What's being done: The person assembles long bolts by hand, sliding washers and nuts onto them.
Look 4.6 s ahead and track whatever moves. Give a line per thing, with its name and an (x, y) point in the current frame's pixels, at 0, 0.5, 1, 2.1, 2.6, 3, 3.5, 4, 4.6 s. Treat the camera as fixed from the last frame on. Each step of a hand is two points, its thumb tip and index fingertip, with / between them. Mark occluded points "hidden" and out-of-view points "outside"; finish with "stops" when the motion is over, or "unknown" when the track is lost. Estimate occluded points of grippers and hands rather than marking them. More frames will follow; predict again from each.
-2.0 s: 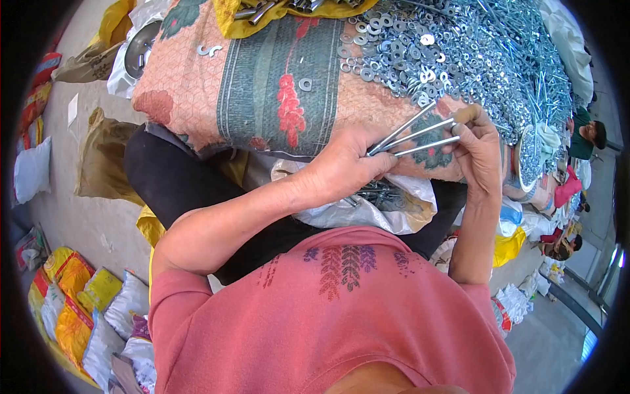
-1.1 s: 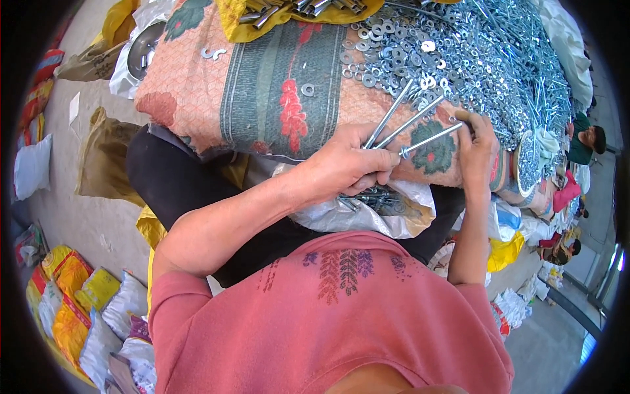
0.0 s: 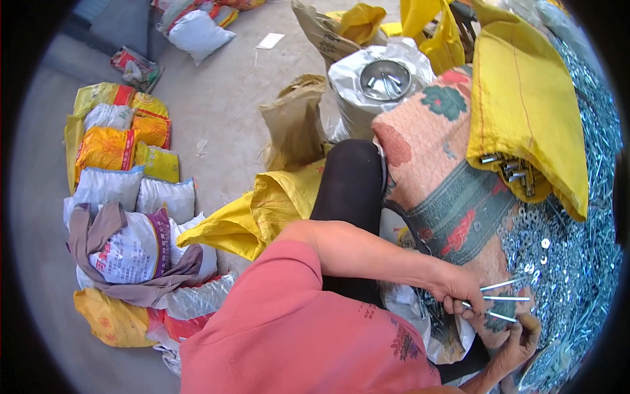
long steel bolt with sleeve: (495, 315) (516, 305) (499, 297) (512, 298) (497, 312) hidden hidden hidden hidden
long steel bolt with sleeve: (504, 298) (509, 280) (508, 275) (505, 262) (490, 317) (500, 293) (507, 283) (508, 295) (494, 304)
long steel bolt with sleeve: (499, 285) (504, 267) (507, 266) (500, 252) (494, 314) (497, 283) (501, 277) (503, 280) (494, 289)
small steel washer: hidden hidden hidden (501, 291) (492, 308) hidden hidden hidden hidden
small steel washer: hidden hidden hidden hidden hidden hidden (532, 278) (525, 302) (513, 312)
small steel hex nut: hidden (514, 303) hidden (505, 292) hidden hidden hidden hidden hidden
left hand: (479, 318)/(478, 315) (488, 298)/(484, 298) (489, 297)/(491, 289) (489, 287)/(485, 284) (467, 302)/(478, 298) (484, 305)/(484, 303) (486, 293)/(480, 300) (489, 295)/(480, 299) (478, 300)/(470, 298)
right hand: (515, 323)/(528, 311) (517, 304)/(526, 289) (518, 306)/(519, 295) (499, 319)/(494, 308) (499, 309)/(491, 308) (492, 325)/(495, 315) (530, 287)/(532, 286) (523, 303)/(527, 297) (514, 304)/(514, 299)

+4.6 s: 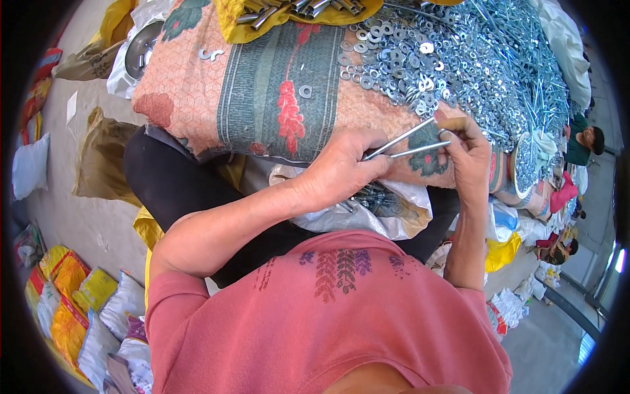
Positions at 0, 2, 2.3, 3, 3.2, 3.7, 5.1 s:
long steel bolt with sleeve: (416, 150) (443, 153) (434, 153) (432, 155) (433, 152) (429, 148) (428, 137)
long steel bolt with sleeve: (400, 138) (403, 130) (395, 123) (396, 126) (391, 120) (396, 115) (388, 110)
small steel washer: (449, 142) (417, 157) (419, 152) (418, 155) (418, 153) (415, 148) (414, 140)
small steel hex nut: hidden (439, 153) (433, 152) (433, 154) (432, 151) (431, 148) (421, 139)
left hand: (389, 162)/(380, 165) (400, 161)/(397, 167) (393, 156)/(392, 162) (389, 160)/(388, 162) (387, 156)/(386, 159) (389, 152)/(385, 155) (390, 153)/(386, 152)
right hand: (443, 134)/(439, 128) (429, 160)/(426, 145) (433, 154)/(430, 143) (451, 145)/(441, 126) (434, 154)/(433, 139) (462, 135)/(436, 125) (469, 151)/(434, 134)

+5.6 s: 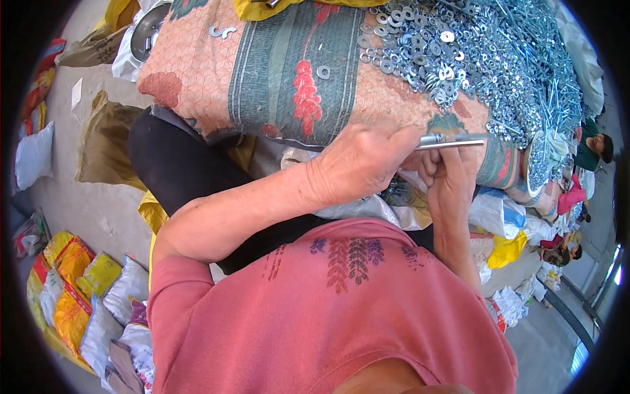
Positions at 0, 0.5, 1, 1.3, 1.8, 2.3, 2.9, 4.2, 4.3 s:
long steel bolt with sleeve: (445, 145) (423, 101) (421, 99) (426, 109) (431, 138) (437, 134) (427, 128) (461, 120) (455, 123)
small steel washer: hidden hidden (457, 115) (460, 120) (463, 132) (408, 145) hidden (429, 124) (428, 126)
small steel hex nut: hidden hidden hidden hidden hidden hidden (488, 108) (448, 123) (446, 121)
left hand: (408, 150)/(407, 141) (403, 122)/(405, 133) (403, 121)/(404, 131) (408, 129)/(406, 137) (403, 151)/(399, 150) (421, 159)/(419, 155) (400, 146)/(392, 157) (420, 132)/(417, 140) (419, 131)/(411, 133)
right hand: (449, 138)/(436, 141) (460, 110)/(460, 96) (466, 121)/(466, 112) (465, 122)/(467, 114) (469, 126)/(466, 118) (469, 139)/(454, 116) (479, 112)/(482, 109) (442, 122)/(438, 113) (436, 120)/(431, 115)

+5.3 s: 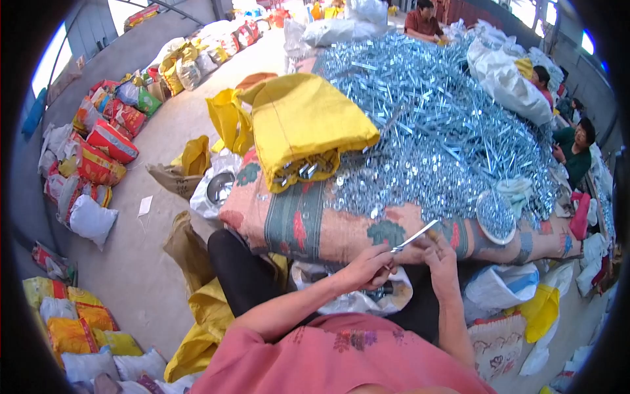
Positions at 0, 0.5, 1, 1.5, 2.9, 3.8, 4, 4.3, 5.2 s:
long steel bolt with sleeve: (413, 237) (444, 258) (395, 248) (386, 272) (363, 284) hidden hidden hidden hidden
small steel washer: (403, 253) (425, 268) (377, 257) hidden hidden hidden hidden hidden hidden
small steel hex nut: (411, 250) (429, 267) (381, 255) hidden hidden hidden hidden hidden hidden
left hand: (396, 255)/(395, 271) (421, 274)/(419, 290) (362, 265)/(360, 264) (315, 269)/(317, 270) (321, 175)/(322, 169) (325, 173)/(320, 160) (323, 179)/(319, 164) stops
right hand: (428, 243)/(421, 231) (445, 264)/(441, 247) (382, 252)/(380, 256) (372, 282)/(373, 277) (382, 289)/(382, 281) (452, 157)/(454, 145) (449, 155)/(450, 142) (448, 155)/(449, 145) (443, 151)/(443, 143)

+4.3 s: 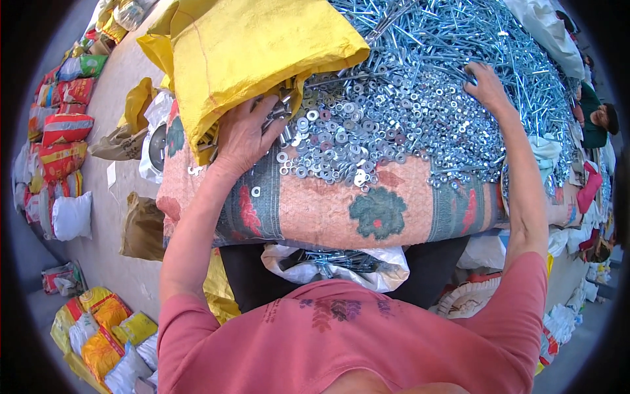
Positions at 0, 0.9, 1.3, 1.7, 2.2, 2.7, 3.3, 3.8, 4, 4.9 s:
bunch of long steel bolts: (470, 77) (460, 68) (493, 20) (500, 37) (439, 91) (431, 79) (418, 137) (407, 154) (405, 153) (421, 147)
left hand: (280, 124)/(272, 99) (283, 123)/(271, 97) (287, 121)/(274, 94) (286, 130)/(277, 92) (392, 165)/(382, 138) (445, 123)/(437, 83) (441, 164)/(431, 114) (402, 170)/(407, 129) (396, 159)/(415, 127) (394, 55)/(388, 46)
right hand: (465, 84)/(467, 70) (459, 79)/(460, 67) (476, 21)/(479, 27) (497, 15)/(485, 26) (438, 70)/(424, 81) (408, 111)/(402, 112) (391, 147)/(395, 139) (390, 157)/(389, 143) (383, 155)/(388, 149) (401, 136)/(397, 139)

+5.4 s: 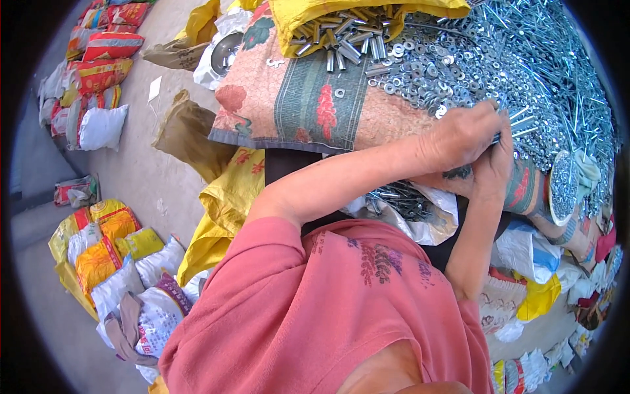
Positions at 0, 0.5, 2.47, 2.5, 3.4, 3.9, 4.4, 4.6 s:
bunch of long steel bolts: (506, 130) (498, 136) (474, 103) (477, 104) (441, 129) (453, 126) (466, 115) (464, 111)
long steel bolt: hidden hidden (420, 105) (411, 101) (364, 53) (373, 48) (356, 32) (368, 53)
long steel bolt: hidden hidden hidden hidden (401, 106) (412, 103) (365, 31) (371, 50)
short metal sleeve tubes: (377, 69) (376, 54) (429, 130) (430, 133) (369, 78) (388, 81) (350, 52) (354, 62)
left hand: (489, 126)/(492, 119) (384, 74)/(378, 65) (442, 115)/(438, 128) (433, 108)/(432, 122) (380, 68)/(379, 75) (399, 70)/(398, 79) (371, 59)/(360, 64) (362, 69)/(348, 63)
right hand: (505, 112)/(490, 105) (506, 124)/(494, 105) (462, 89)/(451, 89) (464, 89)/(454, 87) (418, 133)/(415, 113) (431, 118)/(425, 109) (456, 98)/(450, 85) (454, 99)/(449, 83)

